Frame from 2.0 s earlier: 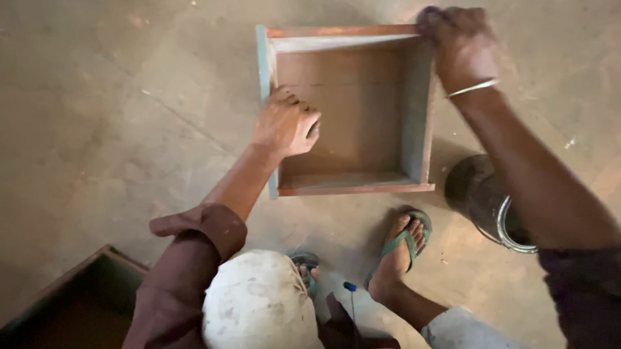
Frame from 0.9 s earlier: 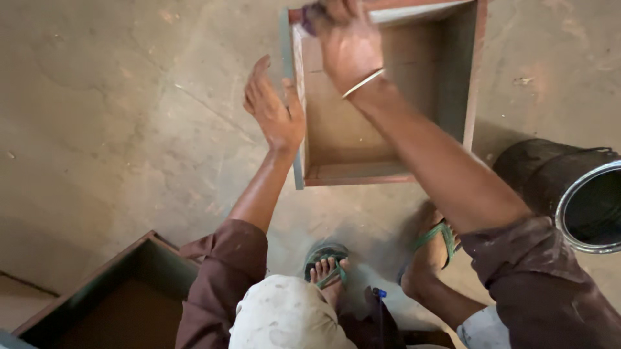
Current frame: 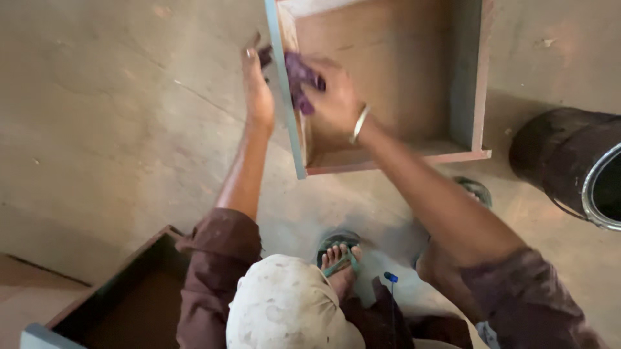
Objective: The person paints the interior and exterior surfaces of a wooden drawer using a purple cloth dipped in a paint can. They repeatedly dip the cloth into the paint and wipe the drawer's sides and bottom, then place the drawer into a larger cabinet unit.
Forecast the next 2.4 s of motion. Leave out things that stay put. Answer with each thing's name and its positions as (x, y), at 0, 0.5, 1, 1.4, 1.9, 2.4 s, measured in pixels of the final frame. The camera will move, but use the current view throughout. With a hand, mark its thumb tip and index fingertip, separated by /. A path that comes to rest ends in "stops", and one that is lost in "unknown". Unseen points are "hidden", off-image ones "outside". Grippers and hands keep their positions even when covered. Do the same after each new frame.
purple cloth: (303, 81) (322, 142) (341, 142) (329, 163) (327, 163) (356, 147)
left hand: (251, 51)/(258, 32) (258, 26)/(251, 12) (323, 51)/(303, 26) (330, 56)/(316, 30) (336, 58)/(322, 30) (339, 53)/(329, 43)
right hand: (305, 88)/(299, 59) (324, 149)/(320, 128) (345, 147)/(336, 141) (327, 171)/(326, 168) (337, 168)/(326, 164) (355, 150)/(357, 144)

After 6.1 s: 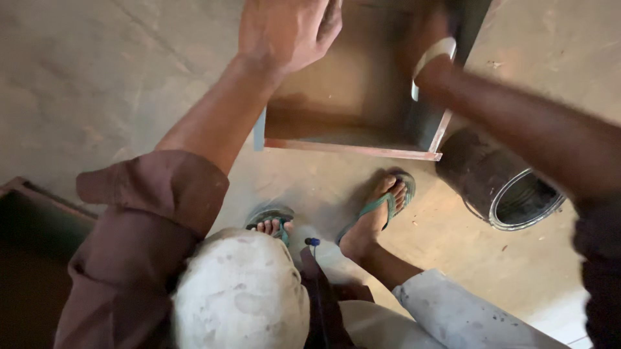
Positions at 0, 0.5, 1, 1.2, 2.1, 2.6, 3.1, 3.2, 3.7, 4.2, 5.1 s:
purple cloth: hidden hidden hidden hidden (413, 88) (412, 3) outside outside outside outside outside
right hand: (411, 82)/(409, 70) (412, 40)/(416, 28) (451, 25)/(455, 27) (434, 101)/(435, 93) (412, 86)/(400, 65) (405, 24)/outside (334, 17)/outside (369, 19)/outside (376, 19)/outside outside outside

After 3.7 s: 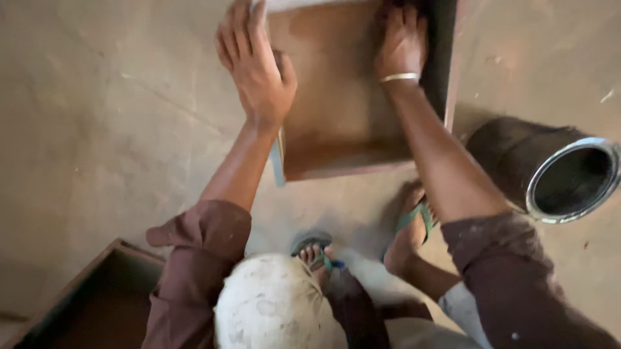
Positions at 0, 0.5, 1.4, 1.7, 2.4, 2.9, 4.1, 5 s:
purple cloth: (388, 10) (324, 18) (288, 24) (293, 15) (372, 29) (368, 13) outside (429, 46)
left hand: (275, 51)/(256, 1) (277, 43)/outside (285, 33)/outside (300, 30)/outside (296, 27)/outside (296, 25)/outside (274, 16)/outside (320, 26)/outside
right hand: (385, 36)/(385, 11) (324, 39)/(318, 27) (293, 33)/(288, 18) (288, 22)/(286, 8) (378, 20)/(379, 19) (399, 4)/(383, 3) outside (440, 43)/(434, 25)

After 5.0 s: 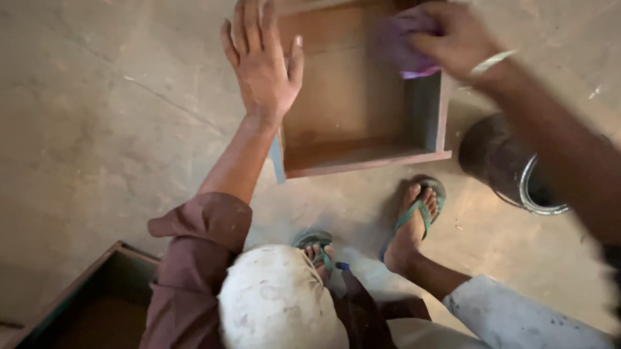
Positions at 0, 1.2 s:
purple cloth: (408, 46) (620, 210)
left hand: (296, 41)/(270, 0) (307, 30)/outside
right hand: (418, 42)/(410, 25) (575, 182)/(564, 172)

